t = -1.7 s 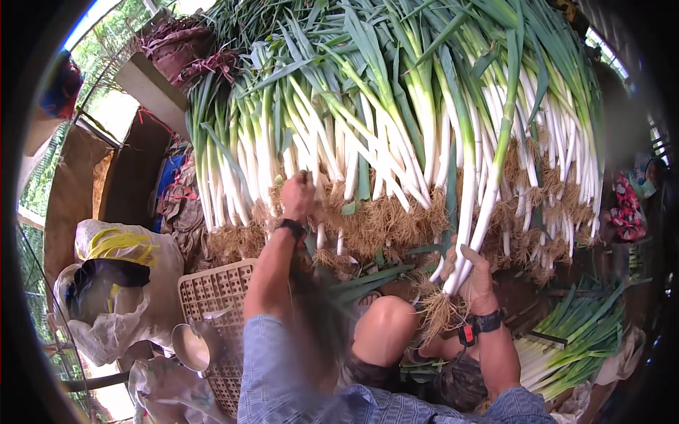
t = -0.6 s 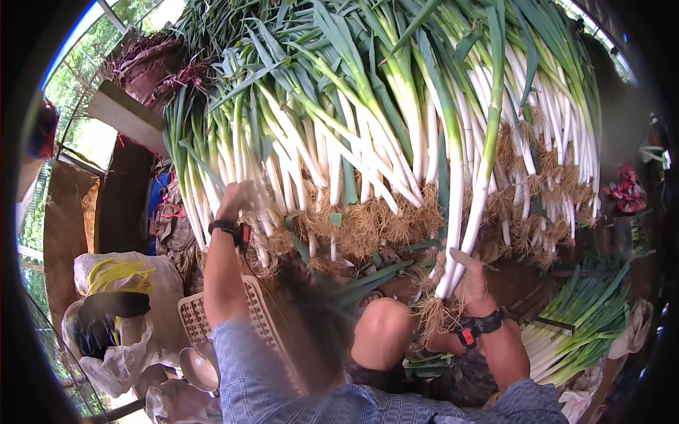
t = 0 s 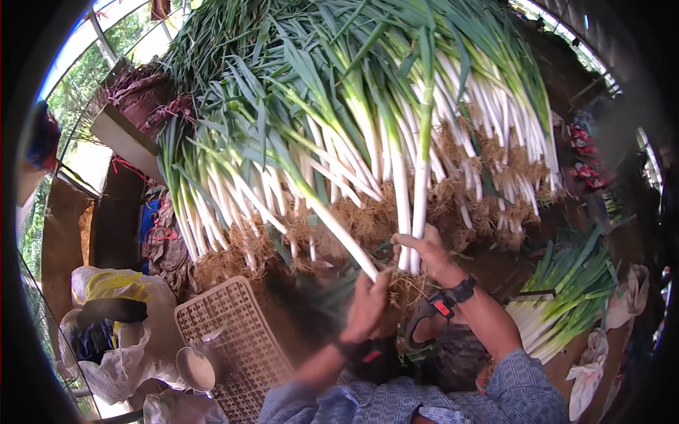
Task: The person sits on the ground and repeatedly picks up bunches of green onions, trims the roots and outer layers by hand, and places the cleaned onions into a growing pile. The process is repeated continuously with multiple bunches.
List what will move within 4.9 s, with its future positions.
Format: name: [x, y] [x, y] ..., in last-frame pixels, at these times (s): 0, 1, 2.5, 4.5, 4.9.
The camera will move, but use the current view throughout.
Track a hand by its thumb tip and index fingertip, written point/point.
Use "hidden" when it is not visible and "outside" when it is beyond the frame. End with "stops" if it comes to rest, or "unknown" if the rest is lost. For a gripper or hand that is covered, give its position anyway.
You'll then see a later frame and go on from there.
bunch of green onions: [411, 159] [428, 265] [553, 298] [549, 308] [549, 308]
single green onion: [310, 198] [423, 261] [545, 298] stops
left hand: [389, 269]/[390, 271] [442, 287]/[464, 274] [513, 318]/[510, 312] [508, 352]/[505, 340] [557, 289]/[559, 281]
right hand: [403, 237]/[402, 233] [497, 384]/[503, 363] [517, 330]/[522, 329] [566, 291]/[580, 292] [555, 290]/[569, 287]

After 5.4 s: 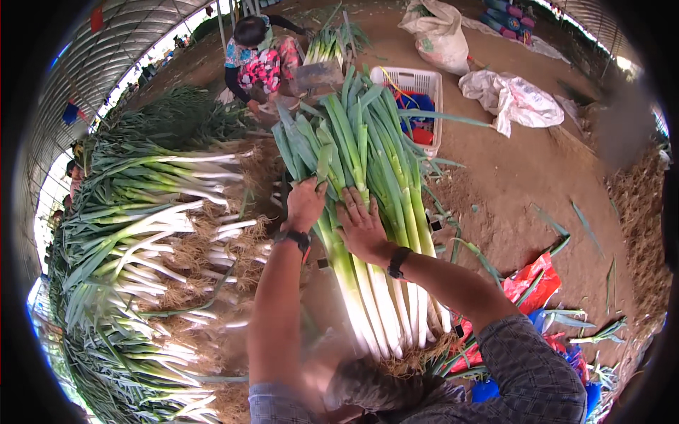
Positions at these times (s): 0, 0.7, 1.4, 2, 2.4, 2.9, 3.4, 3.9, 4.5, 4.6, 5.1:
torn green onion leaves: [321, 164] [267, 392] [296, 394] [297, 388] [294, 388] [294, 381] [294, 381] [300, 377] [297, 379] [297, 380] [273, 358]
left hand: [324, 188]/[315, 184] [273, 392]/[271, 383] [309, 399]/[308, 395] [306, 393]/[305, 390] [303, 395]/[305, 393] [305, 388]/[308, 385] [305, 390]/[307, 388] [306, 386]/[308, 384] [306, 388]/[308, 386] [307, 391]/[309, 387] [292, 378]/[288, 368]
right hand: [337, 232]/[339, 205] [357, 222]/[363, 198] [385, 286]/[386, 287] [389, 309]/[392, 311] [384, 322]/[397, 320] [391, 319]/[403, 320] [389, 324]/[403, 325] [363, 305]/[361, 278] [369, 306]/[361, 279] [361, 303]/[353, 274] [336, 339]/[309, 309]

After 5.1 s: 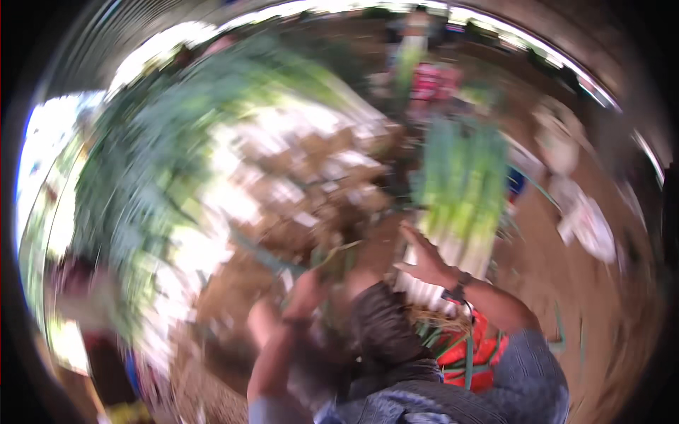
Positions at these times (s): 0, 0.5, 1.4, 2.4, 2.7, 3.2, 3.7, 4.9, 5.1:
torn green onion leaves: [321, 260] [370, 231] hidden [367, 249] stops
slender green onion: hidden [185, 245] [185, 245] [185, 245] [185, 245] [195, 230] [167, 252] [173, 262] [173, 262]
left hand: [333, 278]/[333, 271] [324, 277]/[322, 262] [209, 328]/[211, 327] [226, 250]/[219, 242] [213, 274]/[210, 267] [213, 241]/[208, 247] [181, 254]/[176, 260] [282, 315]/[283, 314] [266, 309]/[268, 305]
right hand: [397, 266]/[401, 229] [363, 247]/[353, 228] [335, 283]/[328, 272] [318, 289]/[313, 283] [319, 292]/[313, 282] [315, 291]/[311, 286] stops

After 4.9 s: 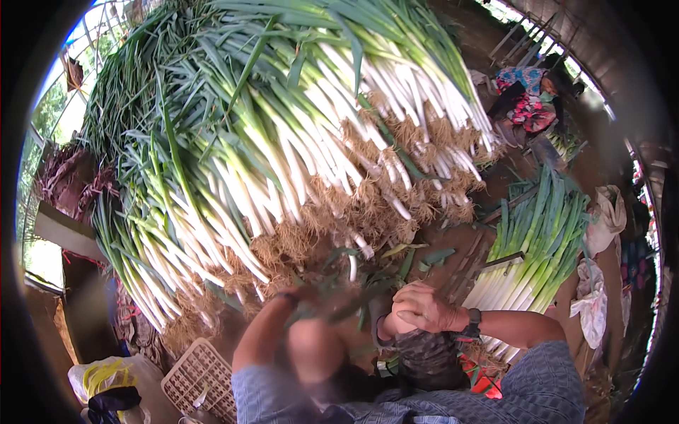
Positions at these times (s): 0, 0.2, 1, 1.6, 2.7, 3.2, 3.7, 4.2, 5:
long green onion: hidden hidden [333, 64] [292, 137] [283, 173] [277, 175] [282, 178] [311, 226] [319, 257]
pair of green onions: hidden hidden hidden hidden [335, 75] [338, 78] [310, 108] [341, 218] [367, 266]
left hand: [318, 300]/[316, 297] [308, 295]/[309, 288] [403, 273]/[407, 270] [330, 203]/[334, 209] [347, 227]/[347, 228] [347, 232]/[349, 233] [344, 228]/[349, 232] [371, 250]/[385, 245] [371, 287]/[381, 279]
right hand: [401, 314]/[398, 309] [396, 309]/[394, 304] [362, 92]/[368, 90] [341, 269]/[348, 266] [368, 117]/[379, 110] [368, 126]/[370, 128] [351, 203]/[345, 194] [393, 310]/[396, 296] [396, 345]/[389, 322]

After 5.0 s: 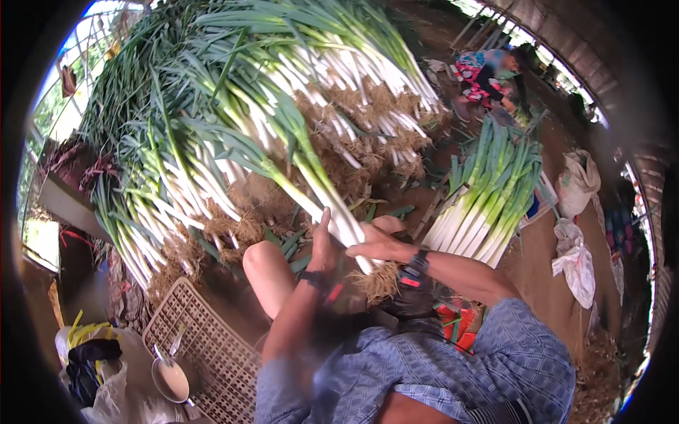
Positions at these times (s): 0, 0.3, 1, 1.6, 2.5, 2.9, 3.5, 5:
long green onion: [281, 180] [306, 198] [322, 186] [362, 140] [322, 158] [256, 110] hidden hidden
pair of green onions: [315, 178] [318, 192] [354, 179] [549, 149] [496, 215] [490, 212] [490, 212] hidden
left hand: [326, 208]/[337, 208] [318, 198]/[331, 197] [344, 183]/[342, 178] [378, 158]/[373, 163] [339, 193]/[331, 186] [272, 103]/[255, 104] [418, 149]/[414, 150] [486, 216]/[479, 212]
right hand: [349, 255]/[343, 239] [384, 289]/[384, 269] [396, 277]/[404, 255] [514, 205]/[519, 204] [466, 262]/[479, 261] [464, 262]/[473, 258] [464, 264]/[472, 276] [463, 262]/[463, 273]

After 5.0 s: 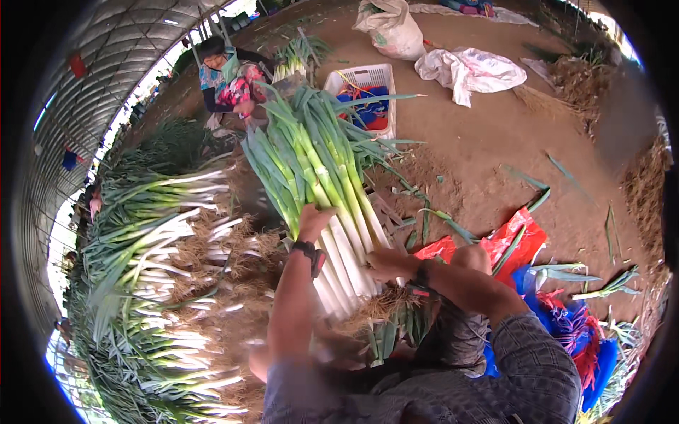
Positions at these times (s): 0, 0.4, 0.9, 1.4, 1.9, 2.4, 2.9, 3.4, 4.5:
thick green onion: [313, 207] [300, 214] [319, 208] [351, 202] [361, 212] [351, 197] stops
left hand: [333, 209]/[326, 213] [311, 227]/[310, 229] [334, 204]/[328, 205] [362, 213]/[351, 216] [367, 218]/[358, 222] [352, 205]/[345, 202] [314, 169]/[316, 168] [335, 307]/[340, 302] [267, 365]/[271, 368]
right hand: [364, 270]/[379, 270] [356, 266]/[366, 264] [354, 239]/[360, 241] [374, 262]/[383, 250] [378, 263]/[387, 250] [367, 250]/[383, 225] [366, 250]/[379, 226] [367, 248]/[378, 226] [348, 257]/[362, 243]

